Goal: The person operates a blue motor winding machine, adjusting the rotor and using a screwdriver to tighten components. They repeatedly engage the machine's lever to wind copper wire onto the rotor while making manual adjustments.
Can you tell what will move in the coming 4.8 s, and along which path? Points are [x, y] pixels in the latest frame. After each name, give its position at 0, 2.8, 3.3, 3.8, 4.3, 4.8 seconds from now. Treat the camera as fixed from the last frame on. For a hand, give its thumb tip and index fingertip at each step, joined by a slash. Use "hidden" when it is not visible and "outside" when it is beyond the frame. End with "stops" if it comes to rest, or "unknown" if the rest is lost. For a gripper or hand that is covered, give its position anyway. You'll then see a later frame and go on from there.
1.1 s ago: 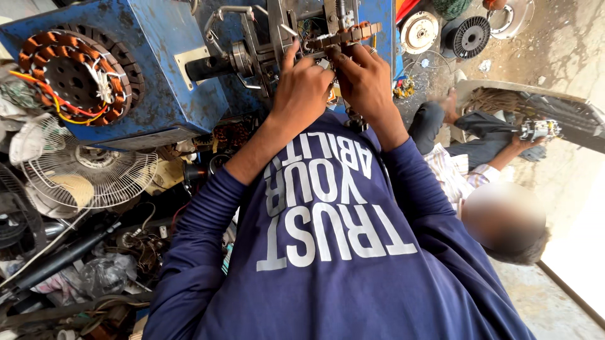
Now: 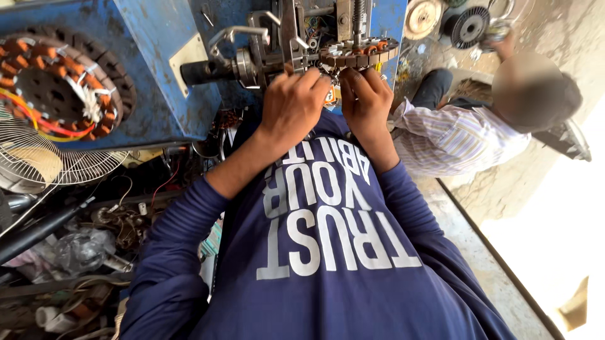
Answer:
copper-wound motor core on a spindle: [357, 51] [305, 56] [340, 28] [340, 36] [337, 23] [334, 31]
right hand: [346, 79]/[346, 73] [316, 60]/[307, 45] outside [325, 12]/outside stops

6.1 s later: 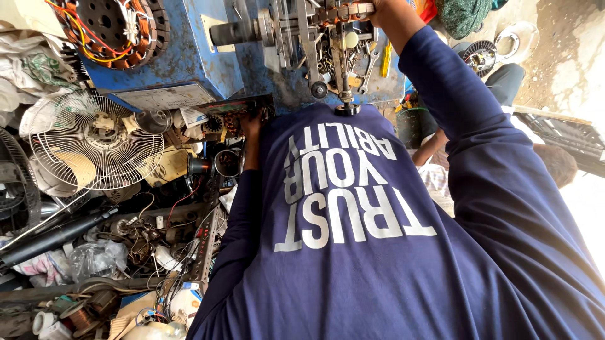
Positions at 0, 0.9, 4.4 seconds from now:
copper-wound motor core on a spindle: [346, 13] [352, 13] [345, 1]
left hand: [261, 98]/[261, 98] [120, 114]/[122, 103] [108, 55]/[112, 39]
right hand: [350, 12]/[348, 1] [349, 10]/[344, 0] outside

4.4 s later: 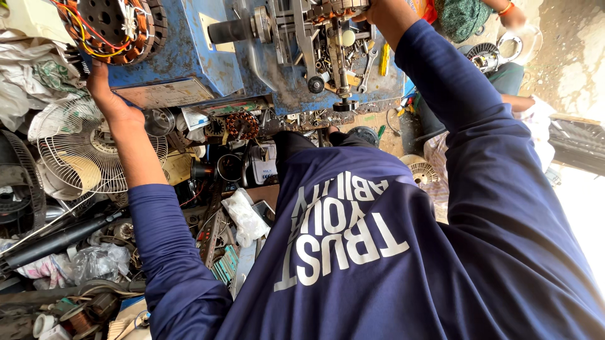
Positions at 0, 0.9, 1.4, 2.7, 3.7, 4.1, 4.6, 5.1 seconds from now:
left hand: [99, 66]/[104, 49] [96, 69]/[96, 50] [88, 68]/[90, 52] [93, 68]/[94, 51] [84, 68]/[82, 48] [94, 64]/[87, 54] [94, 64]/[96, 47] [94, 64]/[95, 46]
right hand: outside outside outside outside [331, 11]/outside outside stops

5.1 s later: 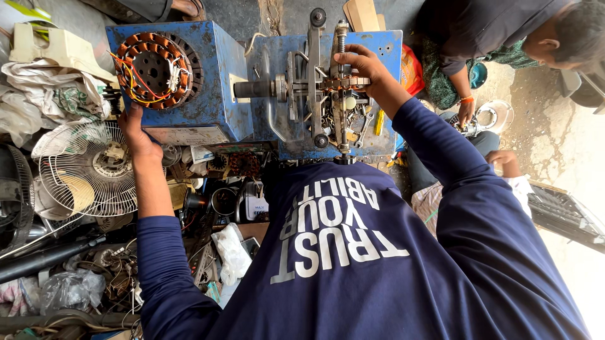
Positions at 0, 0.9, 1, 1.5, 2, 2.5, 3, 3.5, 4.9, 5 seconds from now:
copper-wound motor core on a spindle: [346, 83] [345, 82] [345, 83] [347, 85] [341, 93] [329, 80] [322, 76] [348, 77] [346, 86] [345, 84]
left hand: [137, 108]/[138, 94] [136, 107]/[139, 94] [136, 107]/[139, 94] [137, 109]/[141, 96] [127, 115]/[137, 99] [129, 91]/[145, 68] [122, 95]/[131, 77] [139, 105]/[139, 93] [135, 108]/[137, 97] [135, 108]/[137, 96]
right hand: [337, 57]/[340, 48] [338, 57]/[341, 48] [337, 57]/[340, 49] [338, 58]/[341, 50] [338, 68]/[337, 66] [332, 55]/[338, 46] [324, 52]/[328, 42] [342, 53]/[344, 42] [339, 59]/[341, 48] [339, 59]/[341, 48]

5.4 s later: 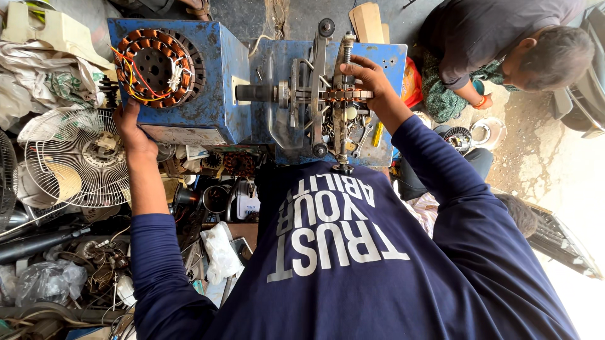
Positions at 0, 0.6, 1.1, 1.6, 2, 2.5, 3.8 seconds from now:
copper-wound motor core on a spindle: [347, 94] [347, 95] [340, 96] [348, 85] [356, 88] [369, 93] [360, 99]
left hand: [135, 104]/[136, 89] [136, 107]/[139, 93] [131, 105]/[127, 96] [269, 109]/[266, 103] [397, 77]/[403, 66] [337, 69]/[334, 77] [352, 69]/[341, 68]
right hand: [343, 68]/[345, 58] [342, 67]/[345, 57] [365, 78]/[376, 71] [334, 102]/[363, 76] [357, 96]/[367, 83] [382, 96]/[386, 85] [390, 98]/[380, 93]

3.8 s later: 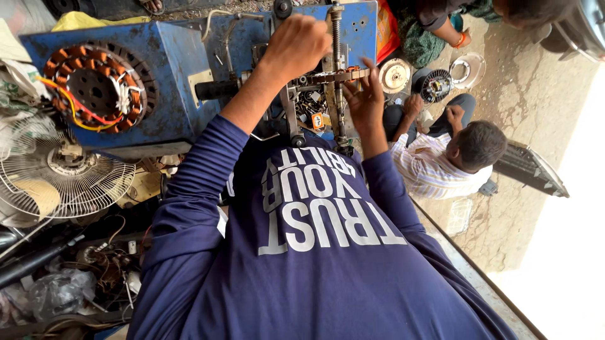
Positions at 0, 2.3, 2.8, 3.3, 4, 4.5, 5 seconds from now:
copper-wound motor core on a spindle: [340, 76] [317, 75] [332, 71] [334, 76] [326, 70] [324, 72] [323, 74]
left hand: [328, 44]/[317, 45] [271, 79]/[272, 68] [64, 127]/[68, 100] [79, 184]/[88, 188] [237, 168]/[260, 154] [249, 137]/[254, 139] [245, 139]/[250, 145]
right hand: [374, 72]/[362, 67] [326, 36]/[318, 42] [333, 36]/[325, 37] [321, 51]/[322, 40] [316, 47]/[316, 40] [312, 52]/[315, 34] [314, 53]/[318, 34]

